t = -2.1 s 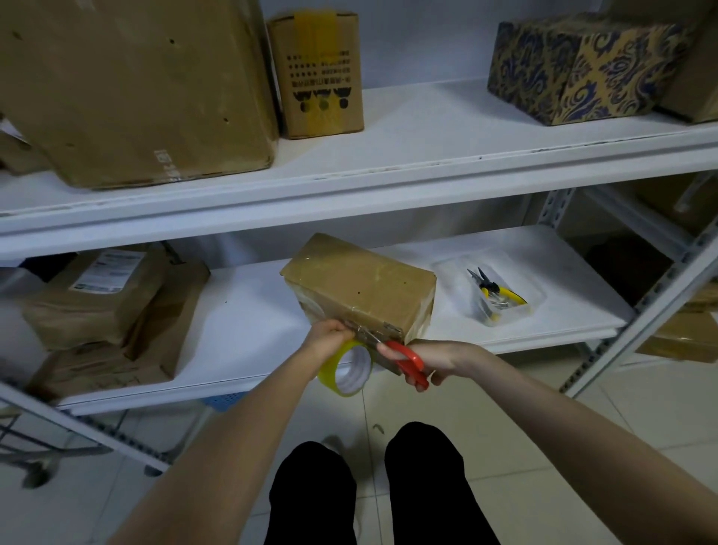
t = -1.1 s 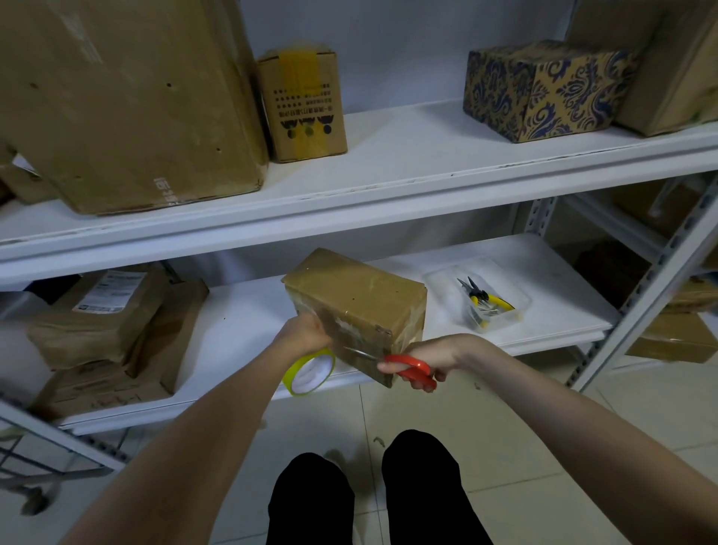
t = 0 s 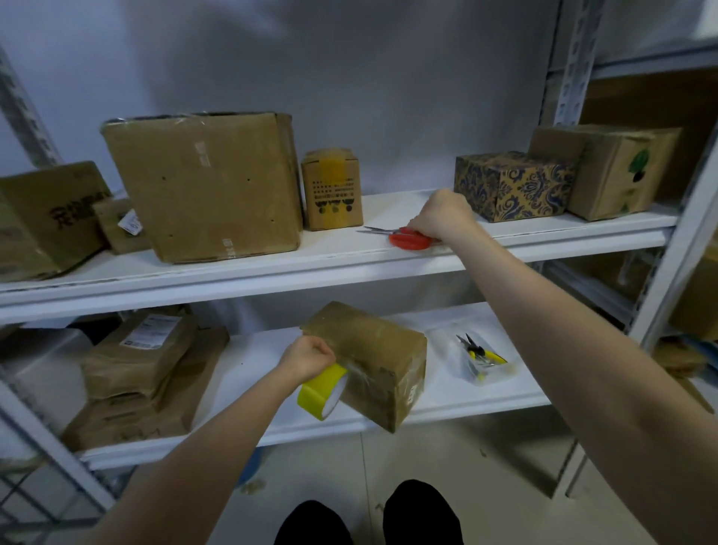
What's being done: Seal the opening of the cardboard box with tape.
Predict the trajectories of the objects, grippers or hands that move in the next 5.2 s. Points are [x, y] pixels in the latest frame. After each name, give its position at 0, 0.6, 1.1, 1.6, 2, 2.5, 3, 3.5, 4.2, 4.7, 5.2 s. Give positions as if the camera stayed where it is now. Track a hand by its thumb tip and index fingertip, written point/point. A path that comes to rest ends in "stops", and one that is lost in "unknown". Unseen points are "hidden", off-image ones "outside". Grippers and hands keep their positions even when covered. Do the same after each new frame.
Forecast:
small brown cardboard box with 131 sticker: [370, 360] [370, 360] [370, 360] [370, 360] [370, 360] [370, 360] [370, 360] [369, 359] [375, 346] [381, 367] [378, 359]
yellow tape roll: [323, 391] [316, 394] [319, 356] [313, 276] [305, 292] [308, 296] [314, 300] stops
left hand: [333, 356]/[334, 360] [324, 358]/[326, 362] [318, 322]/[325, 322] [320, 267]/[305, 262] [314, 265]/[295, 287] [314, 275]/[300, 295] [259, 298]/[274, 307] [360, 377]/[352, 371] [359, 342]/[351, 332] [361, 334]/[355, 337] [366, 348]/[356, 331]
right hand: [411, 225]/[430, 223] [355, 366]/[361, 342] [341, 313]/[345, 321] [327, 231]/[331, 241] [334, 234]/[334, 240] [335, 237]/[347, 205] [370, 290]/[353, 285] [425, 357]/[429, 340] [405, 331]/[402, 322] [398, 342]/[400, 323] [396, 341]/[388, 314]

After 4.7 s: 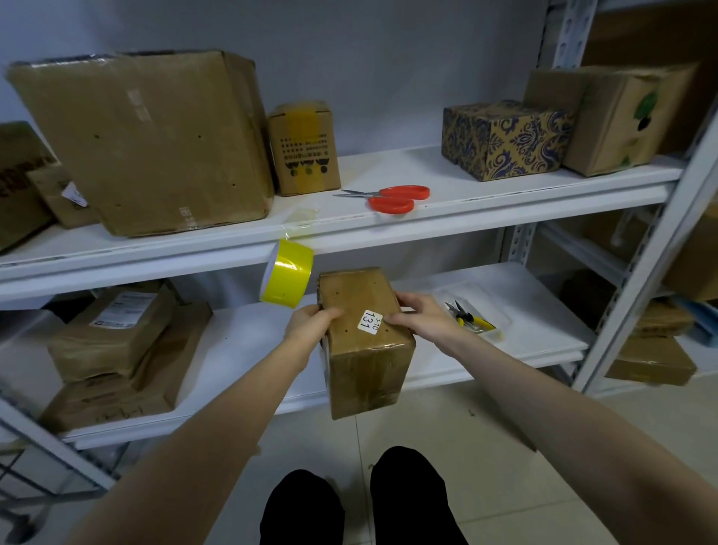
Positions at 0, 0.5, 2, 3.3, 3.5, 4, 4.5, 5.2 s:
small brown cardboard box with 131 sticker: [365, 339] [360, 332] [356, 339] [356, 339] [356, 339] [356, 339] [356, 334] [351, 319]
yellow tape roll: [287, 272] [287, 272] [272, 240] [279, 347] [288, 357] [298, 348] [303, 355] [320, 356]
left hand: [342, 306]/[336, 310] [348, 321]/[337, 303] [289, 196]/[274, 202] [307, 309]/[306, 311] [317, 324]/[315, 325] [328, 326]/[315, 330] [332, 327]/[310, 332] [349, 316]/[327, 325]
right hand: [381, 314]/[384, 293] [380, 312]/[372, 284] [321, 225]/[313, 222] [343, 294]/[346, 296] [352, 310]/[355, 313] [362, 308]/[356, 316] [369, 305]/[383, 283] [357, 333]/[350, 300]

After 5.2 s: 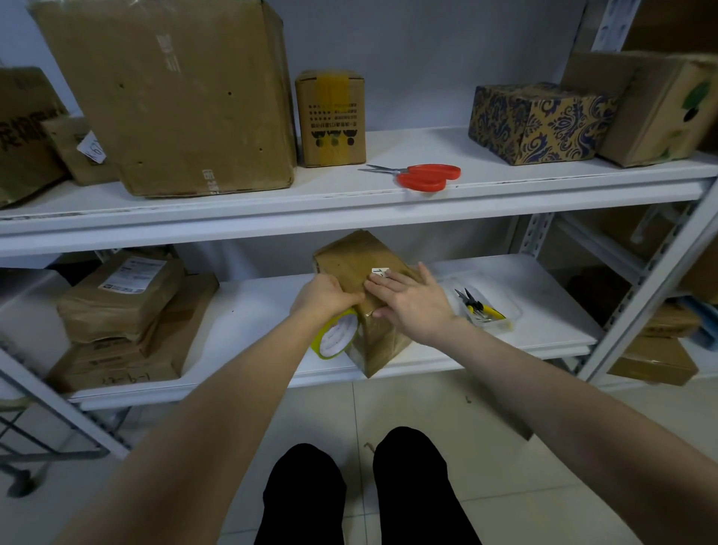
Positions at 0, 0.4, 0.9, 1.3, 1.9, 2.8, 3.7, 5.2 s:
yellow tape roll: [335, 333] [334, 323] [341, 347] [348, 338] [349, 340] [350, 340] [341, 341] [324, 317]
red-handled scissors: [418, 175] [418, 175] [418, 175] [418, 175] [418, 175] [392, 258] [399, 340] [412, 178]
left hand: [366, 295]/[344, 303] [342, 292]/[332, 300] [357, 302]/[339, 310] [358, 312]/[355, 306] [368, 307]/[357, 307] [355, 305]/[356, 304] [351, 309]/[353, 309] [332, 282]/[336, 283]
right hand: [373, 312]/[367, 279] [354, 291]/[377, 285] [365, 287]/[377, 284] [358, 290]/[378, 273] [375, 219]/[368, 215] [378, 264]/[397, 284] [375, 324]/[400, 357] [404, 179]/[439, 172]

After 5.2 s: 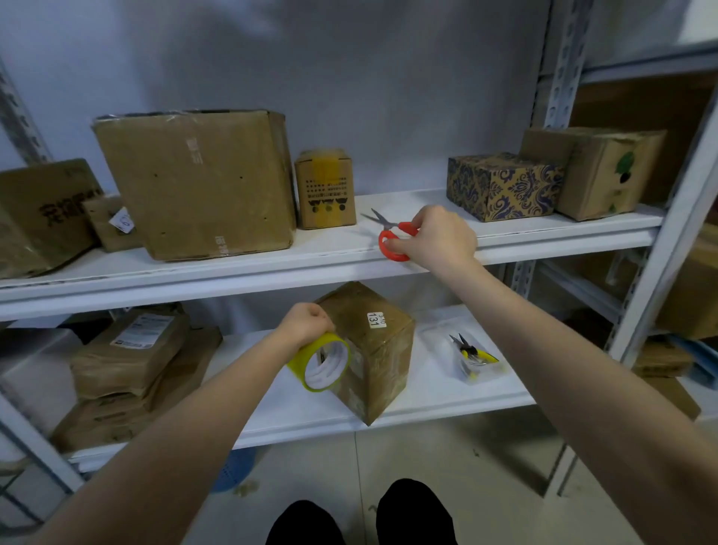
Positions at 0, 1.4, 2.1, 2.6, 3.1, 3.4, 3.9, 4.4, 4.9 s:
small brown cardboard box with 131 sticker: [368, 348] [343, 339] [346, 347] [338, 354] [334, 362] stops
yellow tape roll: [320, 362] [317, 375] [310, 385] [302, 383] [303, 386] [311, 364] [323, 406] [332, 407] [335, 408]
left hand: [327, 329]/[330, 330] [326, 344]/[327, 342] [322, 348]/[324, 349] [313, 351]/[314, 349] [307, 349]/[310, 353] [316, 349]/[305, 330] [336, 362]/[329, 367] [343, 367]/[334, 358] [339, 377]/[318, 367]
right hand: [385, 237]/[416, 229] [341, 328]/[344, 321] [338, 352]/[367, 327] [346, 373]/[355, 339] [311, 353]/[319, 362] [329, 327]/[341, 342] [345, 325]/[351, 334] [350, 332]/[354, 336] [348, 339]/[352, 342]

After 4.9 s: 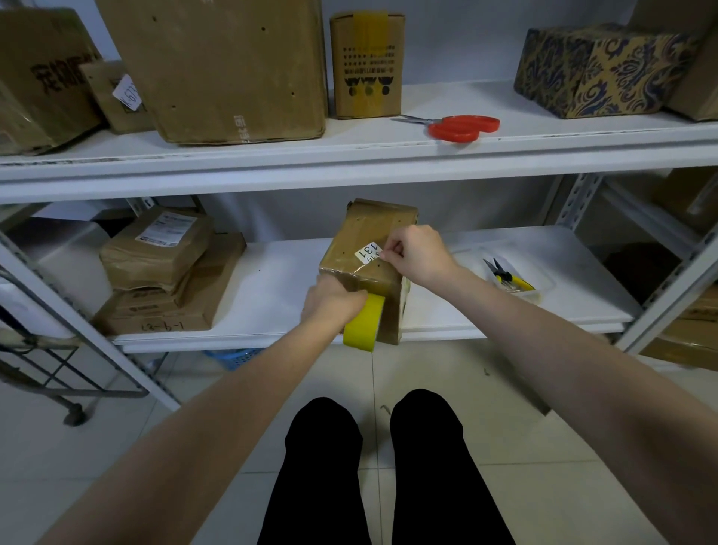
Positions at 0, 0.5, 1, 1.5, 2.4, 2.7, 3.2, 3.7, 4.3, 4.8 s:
small brown cardboard box with 131 sticker: [370, 265] [370, 265] [370, 265] [372, 251] [366, 251] [367, 249] [389, 249] stops
red-handled scissors: [454, 126] [454, 126] [454, 126] [454, 126] [454, 126] [454, 126] [454, 126] [450, 129] [445, 300] [411, 292]
left hand: [370, 291]/[348, 279] [357, 286]/[381, 276] [357, 290]/[374, 271] [345, 268]/[337, 260] [366, 291]/[362, 299] [367, 289]/[367, 288] [380, 285]/[368, 276] [369, 276]/[363, 278] [359, 288]/[359, 286] [363, 292]/[361, 289]
right hand: [381, 253]/[385, 256] [384, 254]/[409, 218] [397, 273]/[391, 272] [385, 267]/[396, 250] [365, 276]/[377, 253] [378, 292]/[383, 261] [454, 114]/[451, 104] [435, 142]/[470, 130] [423, 300]/[452, 317] [388, 288]/[416, 304]

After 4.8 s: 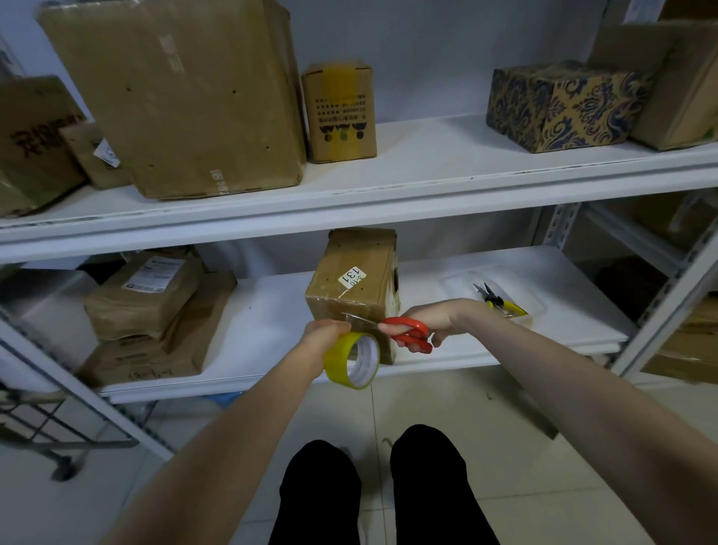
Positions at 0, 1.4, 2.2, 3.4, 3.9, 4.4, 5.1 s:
small brown cardboard box with 131 sticker: [356, 288] [356, 288] [356, 288] [369, 307] [378, 312] stops
yellow tape roll: [352, 360] [305, 398] [324, 382] [304, 350] [313, 342] [315, 350] [284, 379]
red-handled scissors: [398, 330] [416, 329] [417, 167] [432, 166] stops
left hand: [351, 330]/[350, 326] [333, 313]/[334, 322] [348, 310]/[352, 317] [322, 299]/[323, 300] [327, 287]/[331, 290] [338, 279]/[340, 282] [345, 301]/[337, 316]
right hand: [375, 327]/[404, 341] [393, 331]/[403, 320] [428, 144]/[441, 161] [376, 282]/[373, 265] [388, 304]/[371, 269] [348, 279]/[353, 288] [361, 254]/[364, 259]

